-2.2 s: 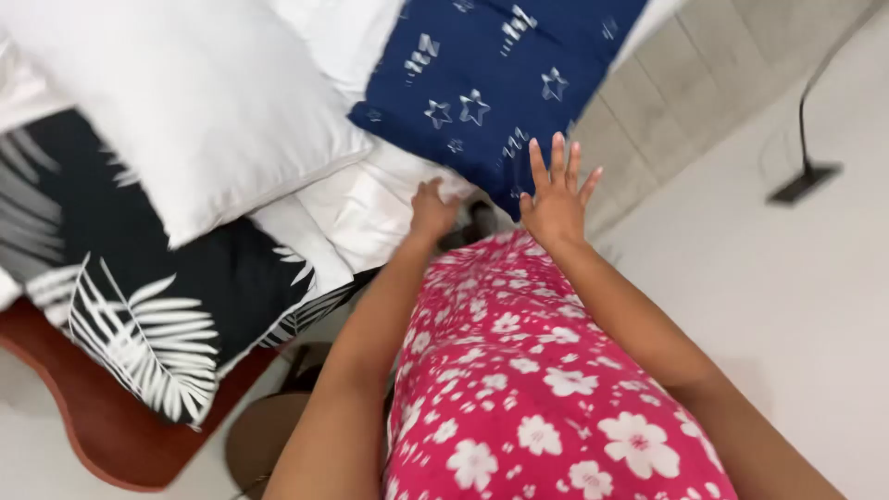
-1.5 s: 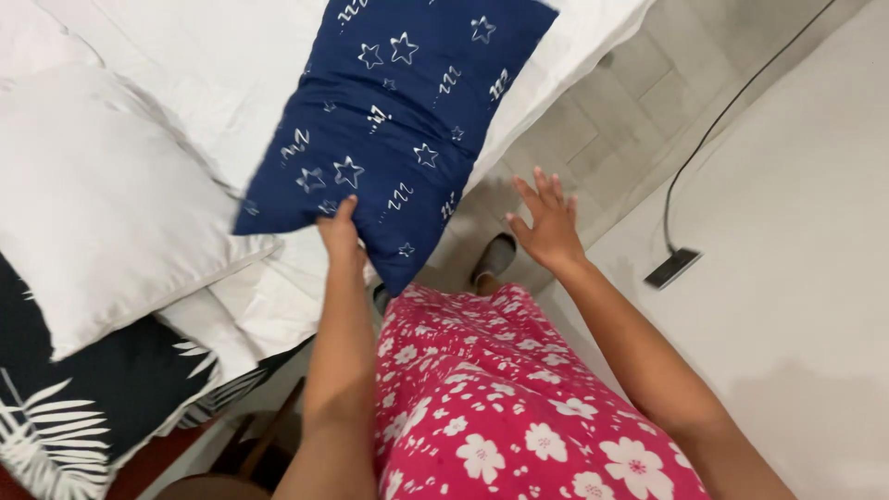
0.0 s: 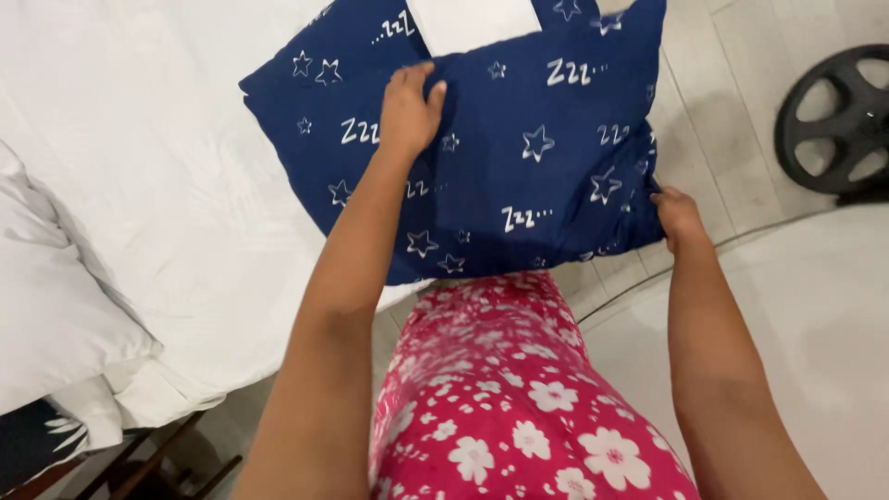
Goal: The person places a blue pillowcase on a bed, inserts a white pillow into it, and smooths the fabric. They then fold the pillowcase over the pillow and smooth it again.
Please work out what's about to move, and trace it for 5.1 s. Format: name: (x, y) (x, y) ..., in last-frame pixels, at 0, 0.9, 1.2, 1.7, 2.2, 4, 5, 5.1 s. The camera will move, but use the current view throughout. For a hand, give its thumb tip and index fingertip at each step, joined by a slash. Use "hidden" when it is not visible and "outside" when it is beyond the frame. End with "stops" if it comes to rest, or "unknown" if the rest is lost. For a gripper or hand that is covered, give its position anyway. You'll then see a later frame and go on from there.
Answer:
navy star-print pillow: (472, 160) (513, 153) (497, 138) (507, 126) (521, 41) outside stops
folded white cloth: (475, 21) (541, 16) (500, 121) (471, 99) outside outside stops
left hand: (445, 86)/(430, 66) outside (459, 160)/(412, 142) (355, 189)/(342, 210) (297, 122)/(273, 147) unknown
right hand: (658, 191)/(650, 186) (630, 119)/(657, 82) (634, 91)/(644, 94) (658, 51)/(662, 58) outside outside outside (505, 7)/outside

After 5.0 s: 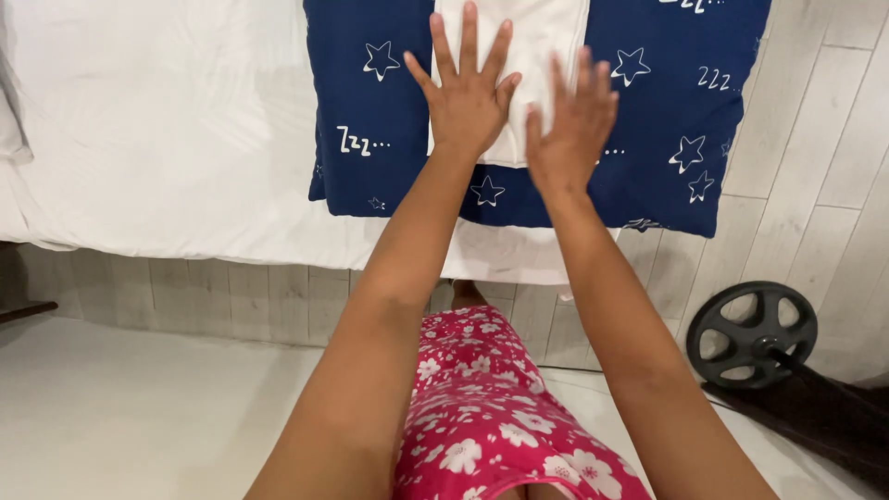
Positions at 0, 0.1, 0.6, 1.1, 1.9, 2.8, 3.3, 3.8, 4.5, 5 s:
white zippered pillowcase: (11, 125) (11, 125) (11, 125) (11, 125) (11, 125) (11, 125) outside outside outside outside
left hand: (520, 66)/(510, 14) (512, 72)/(504, 25) (480, 75)/(481, 40) (331, 250)/(297, 209) (35, 266)/outside outside outside outside outside outside
right hand: (545, 100)/(572, 63) (515, 108)/(532, 64) (514, 100)/(529, 58) (369, 248)/(368, 203) (82, 253)/(26, 213) outside (84, 186)/(92, 138) (140, 126)/(138, 90) outside outside

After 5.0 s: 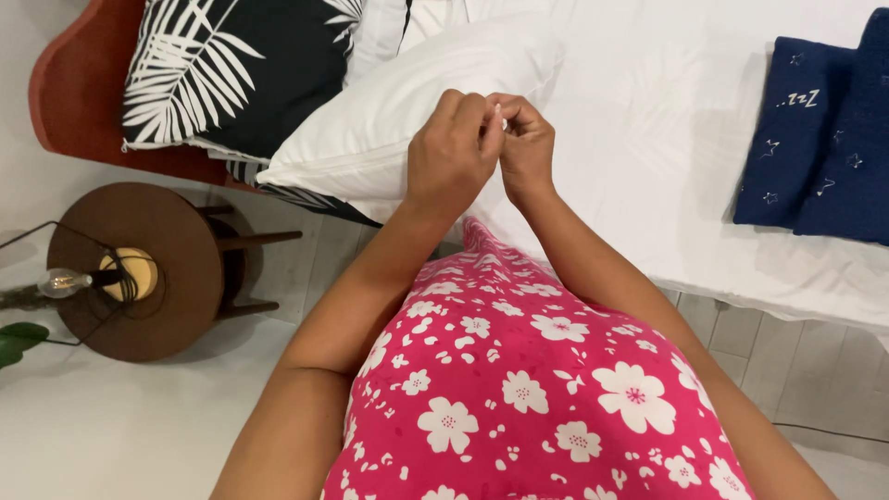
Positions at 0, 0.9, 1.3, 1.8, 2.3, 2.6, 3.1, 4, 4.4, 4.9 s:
white zippered pillowcase: (403, 118) (434, 95) (463, 93) (511, 97) (532, 110) (536, 111) (546, 113) (539, 104) (502, 99) (495, 105)
navy star-print pillow: hidden (477, 110) (492, 106) (598, 143) (526, 120) (530, 129) (577, 162) (571, 176) (536, 164) (599, 137)
left hand: (499, 127)/(490, 115) (419, 127)/(412, 136) (409, 121)/(400, 128) (481, 118)/(474, 121) (417, 90)/(409, 91) (397, 77)/(394, 82) (443, 105)/(449, 103) (511, 141)/(507, 120) (492, 74)/(472, 85) (513, 164)/(492, 133)
right hand: (483, 123)/(488, 117) (584, 83)/(587, 75) (642, 85)/(642, 77) (496, 144)/(509, 113) (542, 131)/(554, 131) (551, 142)/(561, 143) (538, 150)/(538, 139) (552, 147)/(561, 146) (574, 165)/(578, 168) (682, 102)/(659, 106)

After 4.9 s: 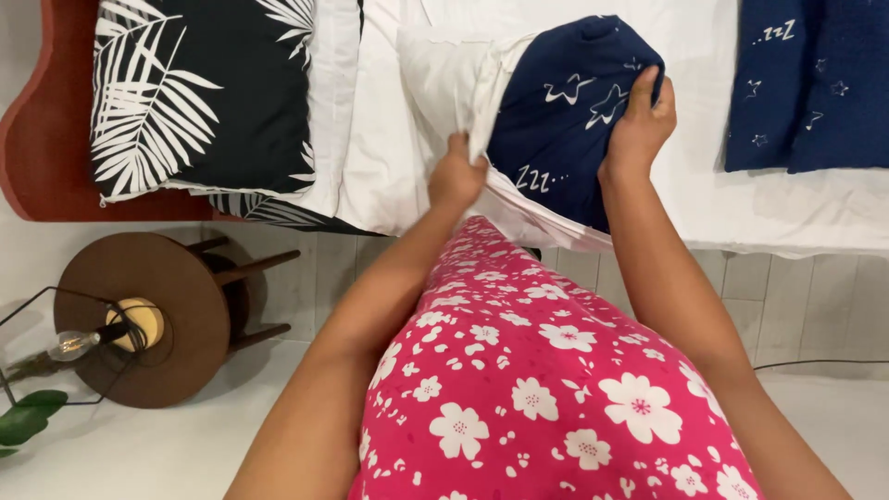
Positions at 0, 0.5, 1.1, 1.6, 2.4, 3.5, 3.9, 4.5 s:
white zippered pillowcase: (458, 97) (451, 39) (468, 91) (467, 87) (441, 84) (447, 64) (480, 75) (476, 84)
navy star-print pillow: (569, 118) (576, 82) (572, 113) (588, 94) (581, 59) (545, 106) (538, 158) (599, 111)
left hand: (486, 156)/(460, 126) (474, 51)/(490, 48) (453, 159)/(456, 121) (531, 185)/(521, 172) (457, 137)/(474, 125) (438, 94)/(437, 97) (438, 120)/(459, 123) (493, 135)/(508, 142)
right hand: (649, 71)/(626, 77) (537, 184)/(617, 135) (572, 138)/(594, 143) (571, 99)/(595, 108) (498, 123)/(500, 96) (493, 178)/(498, 182) (609, 79)/(678, 55) (654, 45)/(679, 24)

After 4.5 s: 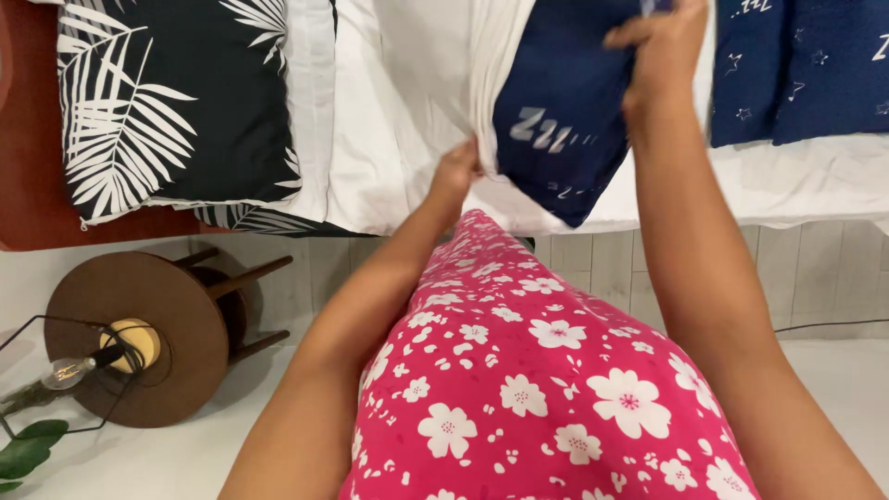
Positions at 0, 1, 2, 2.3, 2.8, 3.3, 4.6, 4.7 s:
white zippered pillowcase: (444, 83) (470, 91) (472, 100) (475, 94) (452, 97) (439, 88) (441, 106) (448, 107)
navy star-print pillow: (567, 104) (537, 175) (550, 193) (522, 194) (504, 213) (496, 198) (527, 221) (531, 225)
left hand: (466, 134)/(483, 140) (448, 118)/(443, 105) (454, 146)/(477, 148) (416, 132)/(431, 135) (482, 143)/(495, 115) (490, 112)/(494, 82) (487, 125)/(503, 135) (496, 124)/(521, 136)
right hand: (616, 34)/(639, 12) (536, 235)/(540, 227) (576, 123)/(610, 88) (558, 166)/(601, 150) (515, 185)/(545, 172) (492, 221)/(519, 211) (557, 163)/(555, 172) (566, 166)/(557, 174)

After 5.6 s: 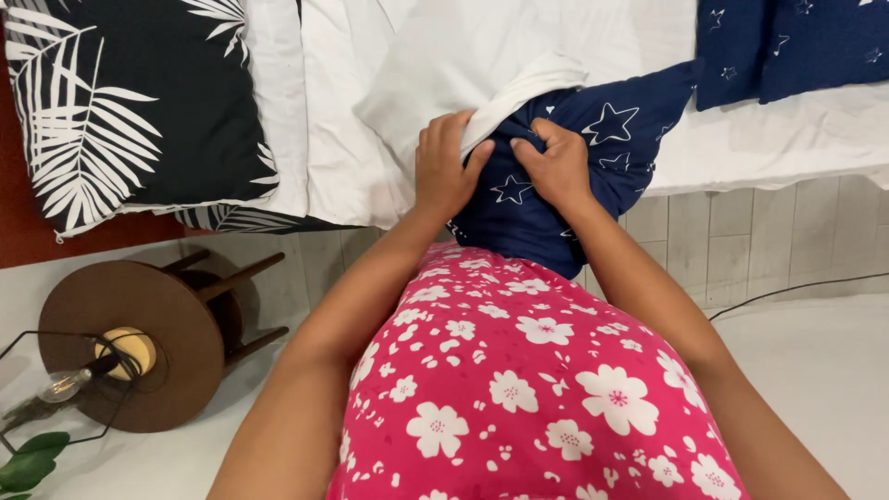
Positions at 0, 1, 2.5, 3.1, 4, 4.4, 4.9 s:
white zippered pillowcase: (458, 76) (351, 80) (374, 135) (364, 97) (391, 92) (428, 80) (402, 80)
navy star-print pillow: (563, 167) (518, 147) (554, 194) (576, 164) (553, 150) (548, 197) (570, 201)
left hand: (479, 138)/(466, 119) (403, 16)/(389, 33) (442, 93)/(431, 95) (437, 48)/(421, 48) (444, 105)/(479, 108) (419, 110)/(429, 109) (463, 119)/(451, 102)
right hand: (517, 141)/(539, 154) (493, 197)/(521, 203) (539, 156)/(556, 167) (488, 215)/(520, 218) (532, 149)/(568, 58) (508, 162)/(532, 155) (487, 185)/(515, 189)

